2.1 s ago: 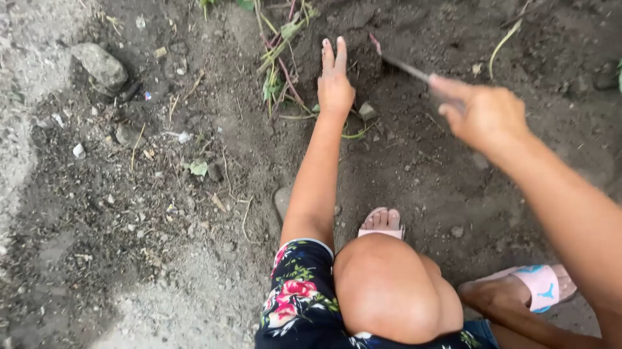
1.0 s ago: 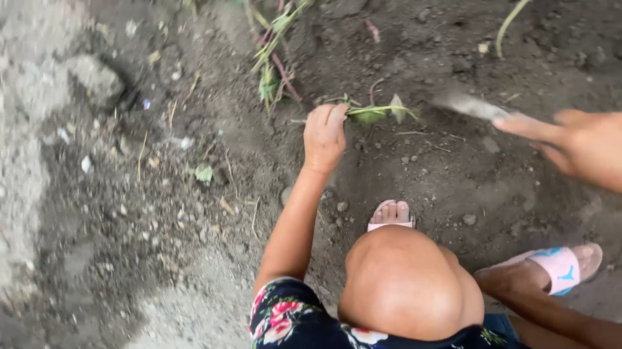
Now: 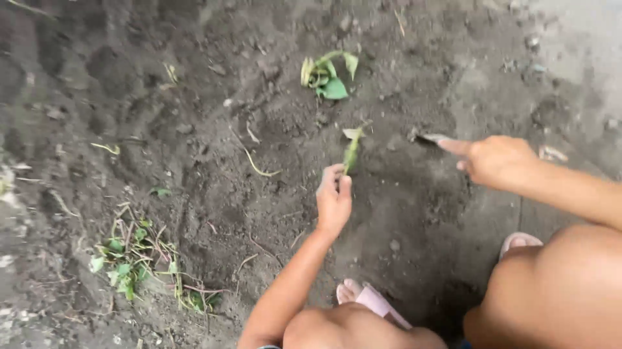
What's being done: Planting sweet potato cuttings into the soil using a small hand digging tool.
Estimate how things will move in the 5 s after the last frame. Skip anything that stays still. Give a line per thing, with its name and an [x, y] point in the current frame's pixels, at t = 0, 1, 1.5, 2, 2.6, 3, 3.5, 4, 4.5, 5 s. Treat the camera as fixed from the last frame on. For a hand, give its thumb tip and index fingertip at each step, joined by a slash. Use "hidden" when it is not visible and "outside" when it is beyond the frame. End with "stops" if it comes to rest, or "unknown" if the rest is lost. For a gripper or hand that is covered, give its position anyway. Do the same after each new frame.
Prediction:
small digging blade with pink handle: [437, 141] [471, 85] [489, 55] [536, 97] [518, 92] [533, 68] [547, 92] [504, 106] [521, 139] [521, 139]
green leafy sweet potato cutting: [352, 150] [404, 141] [403, 140] [402, 130] [426, 181] [425, 179] [424, 177] [394, 151] [397, 141] [396, 150]
left hand: [344, 177]/[344, 168] [411, 143]/[391, 156] [413, 147]/[406, 163] [418, 149]/[408, 165] [428, 203]/[412, 214] [428, 205]/[416, 215] [429, 203]/[415, 209] [419, 173]/[409, 177] [440, 157]/[437, 146] [433, 153]/[425, 145]
right hand: [462, 166]/[442, 142] [449, 58]/[470, 48] [450, 44]/[467, 43] [546, 121]/[530, 97] [529, 108]/[526, 91] [530, 75]/[532, 57] [547, 118]/[534, 91] [507, 123]/[500, 97] [483, 185]/[475, 180] [476, 189]/[474, 181]

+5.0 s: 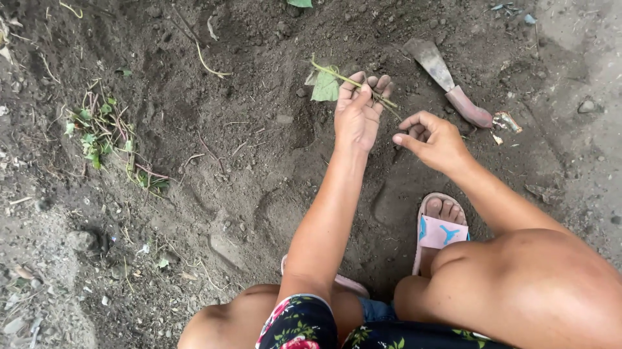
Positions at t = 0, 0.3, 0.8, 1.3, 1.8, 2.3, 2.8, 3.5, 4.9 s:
small digging blade with pink handle: [450, 86] [450, 86] [450, 86] [450, 86] [450, 86] [463, 73] [435, 31] [454, 8] [476, 2]
green leafy sweet potato cutting: [345, 81] [337, 83] [332, 78] [355, 76] [375, 90] [333, 79] [358, 62] outside outside
left hand: [366, 86]/[360, 75] [362, 86]/[355, 76] [374, 97]/[369, 81] [392, 99]/[387, 82] [396, 102]/[393, 93] [358, 89]/[352, 84] [372, 93]/[369, 90] [371, 21]/[370, 15] [384, 24]/[392, 17]
right hand: [400, 136]/[402, 128] [401, 133]/[403, 119] [416, 104]/[414, 104] [412, 118]/[410, 114] [430, 113]/[429, 104] [473, 99]/[477, 67] [435, 63]/[427, 40] [462, 34]/[456, 13] [477, 41]/[480, 14]

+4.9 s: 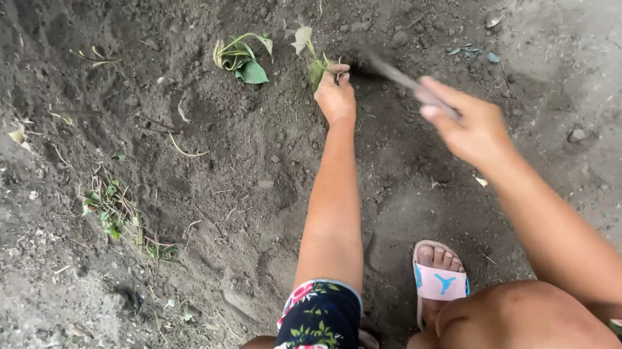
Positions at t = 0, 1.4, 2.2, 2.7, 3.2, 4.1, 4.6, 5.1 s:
small digging blade with pink handle: [410, 84] [371, 145] [354, 141] [395, 144] [386, 158] [368, 150] [295, 153] [292, 158]
green leafy sweet potato cutting: [316, 63] [329, 61] stops
left hand: [343, 77]/[348, 71] [354, 195]/[335, 168] [354, 197]/[336, 165] [350, 197]/[335, 160] [361, 171]/[346, 153] [331, 167]/[329, 146] [308, 195]/[289, 172] [271, 173]/[269, 161]
right hand: [425, 111]/[426, 79] [382, 163]/[375, 150] [372, 165]/[360, 137] [426, 175]/[400, 147] [414, 187]/[392, 167] [393, 176]/[381, 143] [320, 168]/[305, 140] [324, 170]/[302, 152]

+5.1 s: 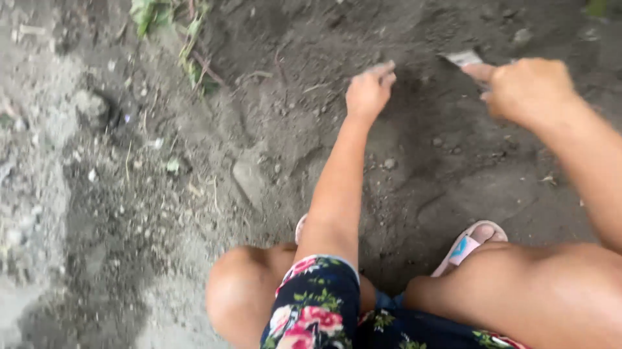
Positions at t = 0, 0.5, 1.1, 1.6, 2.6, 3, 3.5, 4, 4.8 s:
small digging blade with pink handle: [471, 66] [431, 54] [426, 60] [447, 67] [495, 65] [496, 68] [502, 109] stops
bare reddish stem cuttings: [281, 70] [281, 70] [322, 79] [382, 20] [424, 19] [431, 22] [482, 46] [486, 56] [387, 74]
left hand: [392, 77]/[393, 65] [307, 99]/[304, 85] [330, 97]/[324, 95] [385, 40]/[395, 20] [420, 31]/[436, 23] [432, 39]/[445, 25] [462, 53]/[472, 47] [468, 51]/[480, 49] [395, 37]/[397, 24]
right hand: [485, 101]/[469, 71] [465, 45]/[447, 42] [456, 50]/[457, 56] [481, 76]/[444, 60] [522, 83]/[500, 49] [514, 85]/[502, 44] outside outside [403, 97]/[409, 93]

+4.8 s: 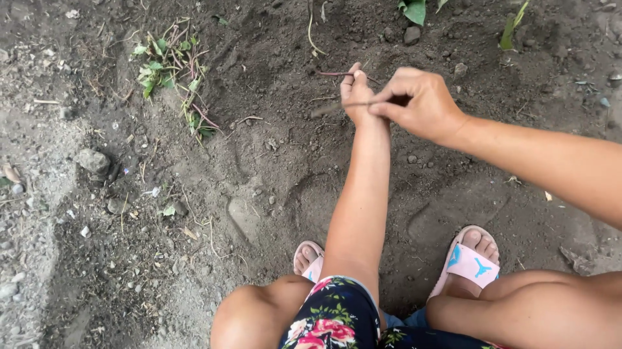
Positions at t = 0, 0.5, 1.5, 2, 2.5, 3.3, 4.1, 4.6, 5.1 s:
small digging blade with pink handle: [451, 115] [451, 115] [451, 115] [451, 115] [451, 115] [451, 115] [451, 115] [445, 111] [472, 80]
bare reddish stem cuttings: [352, 85] [339, 88] [352, 83] [398, 60] [413, 41] [398, 46] [391, 55] [340, 64] [331, 58]
left hand: [359, 74]/[359, 64] [348, 73]/[348, 64] [369, 76]/[368, 71] [391, 61]/[387, 53] [410, 56]/[411, 45] [406, 64]/[407, 54] [407, 64]/[403, 55] [346, 68]/[341, 62] [337, 70]/[333, 68]
right hand: [370, 109]/[374, 105] [363, 115]/[370, 112] [375, 106]/[374, 111] [400, 69]/[405, 66] [412, 67]/[412, 68] [412, 78]/[408, 87] [422, 75]/[421, 74] [468, 144]/[459, 111] [482, 85]/[475, 75]

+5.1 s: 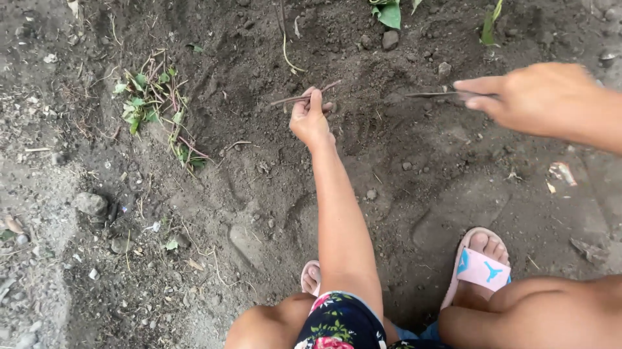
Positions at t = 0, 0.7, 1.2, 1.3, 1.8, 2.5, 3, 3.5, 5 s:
small digging blade with pink handle: [457, 94] [428, 88] [468, 76] [493, 65] [466, 81] [473, 94] [476, 81] [443, 78] [432, 141]
bare reddish stem cuttings: [305, 95] [385, 71] [395, 67] [393, 65] [393, 69] [387, 71] stops
left hand: [317, 93]/[313, 90] [371, 87]/[370, 87] [376, 87]/[378, 90] [377, 86]/[378, 89] [370, 92]/[372, 89] [372, 117]/[347, 88] [378, 112]/[347, 78] [379, 112]/[359, 74] [380, 157]/[361, 133]
right hand: [468, 98]/[460, 84] [438, 107]/[429, 87] [478, 91]/[471, 71] [507, 80]/[503, 61] [474, 97]/[467, 78] [481, 109]/[476, 89] [486, 101]/[485, 76] [452, 97]/[448, 74] [449, 163]/[427, 150]

